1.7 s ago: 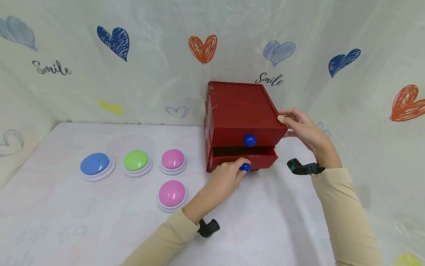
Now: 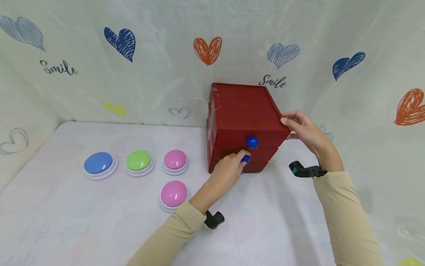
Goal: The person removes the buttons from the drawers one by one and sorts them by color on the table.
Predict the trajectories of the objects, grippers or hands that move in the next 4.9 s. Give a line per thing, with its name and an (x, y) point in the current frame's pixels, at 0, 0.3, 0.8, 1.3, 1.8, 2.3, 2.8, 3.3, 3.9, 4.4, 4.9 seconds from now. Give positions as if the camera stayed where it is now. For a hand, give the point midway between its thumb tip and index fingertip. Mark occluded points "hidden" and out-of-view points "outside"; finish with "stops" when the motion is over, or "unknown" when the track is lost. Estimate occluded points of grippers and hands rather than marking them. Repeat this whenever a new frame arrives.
red drawer with blue knob: (246, 168) (246, 168) (246, 168) (240, 167) (240, 168) (240, 167) (239, 170) (241, 175) (242, 179) (242, 181) (242, 182)
left hand: (247, 161) (247, 162) (246, 177) (238, 174) (239, 172) (240, 172) (242, 176) (244, 189) (243, 197) (243, 202) (243, 205)

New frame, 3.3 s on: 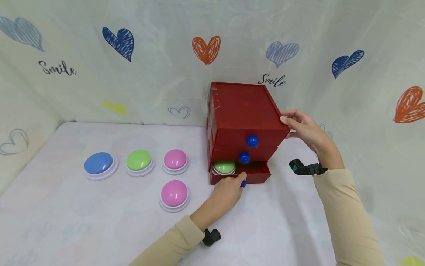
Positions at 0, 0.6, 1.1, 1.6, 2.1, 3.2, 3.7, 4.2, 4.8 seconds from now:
red drawer with blue knob: (240, 174) (241, 178) (242, 180) (242, 181) (242, 184) (244, 192) stops
left hand: (244, 188) (243, 196) (243, 201) (243, 204) (243, 213) (247, 234) (247, 233) (246, 231) (241, 199)

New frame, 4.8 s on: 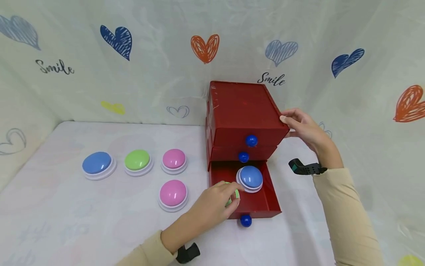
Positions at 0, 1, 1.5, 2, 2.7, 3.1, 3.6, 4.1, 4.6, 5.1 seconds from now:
green button: (228, 197) (228, 198) (229, 197) (230, 197) (235, 191) (235, 187) (228, 184) (198, 178) (150, 177) (133, 188)
left hand: (240, 199) (236, 194) (234, 199) (233, 201) (240, 193) (243, 189) (234, 189) (203, 181) (154, 179) (136, 189)

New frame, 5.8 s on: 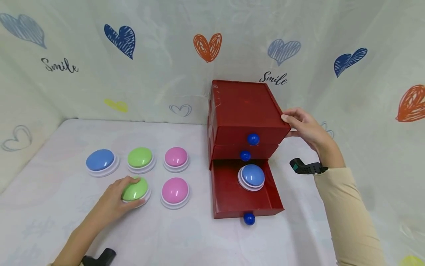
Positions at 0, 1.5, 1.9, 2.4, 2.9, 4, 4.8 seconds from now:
left hand: (138, 193) (135, 197) (134, 196) (161, 186) (214, 182) (254, 181) (254, 181)

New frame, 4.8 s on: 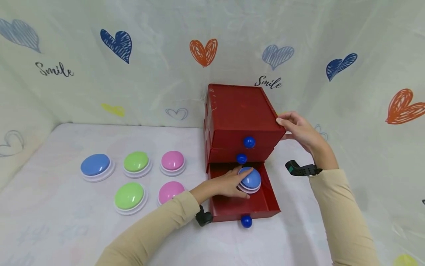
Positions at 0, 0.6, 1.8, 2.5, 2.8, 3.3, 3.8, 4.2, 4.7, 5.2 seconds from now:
blue button: (248, 180) (249, 181) (251, 190) (251, 190) (251, 189) (249, 190) (246, 185) (224, 172) (173, 166) (120, 167)
left hand: (251, 184) (249, 186) (250, 196) (252, 196) (251, 195) (251, 195) (245, 191) (223, 179) (169, 172) (116, 173)

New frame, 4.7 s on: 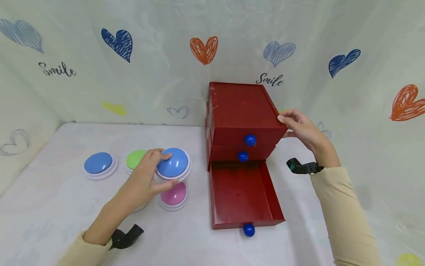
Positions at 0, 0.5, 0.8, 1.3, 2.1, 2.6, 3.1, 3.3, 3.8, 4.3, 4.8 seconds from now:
blue button: (173, 164) (122, 166) (95, 171) (80, 184) (85, 196) stops
left hand: (170, 170) (118, 171) (89, 176) (75, 190) (80, 200) (79, 197) (80, 195) (79, 195) (85, 191) (153, 203) (219, 236)

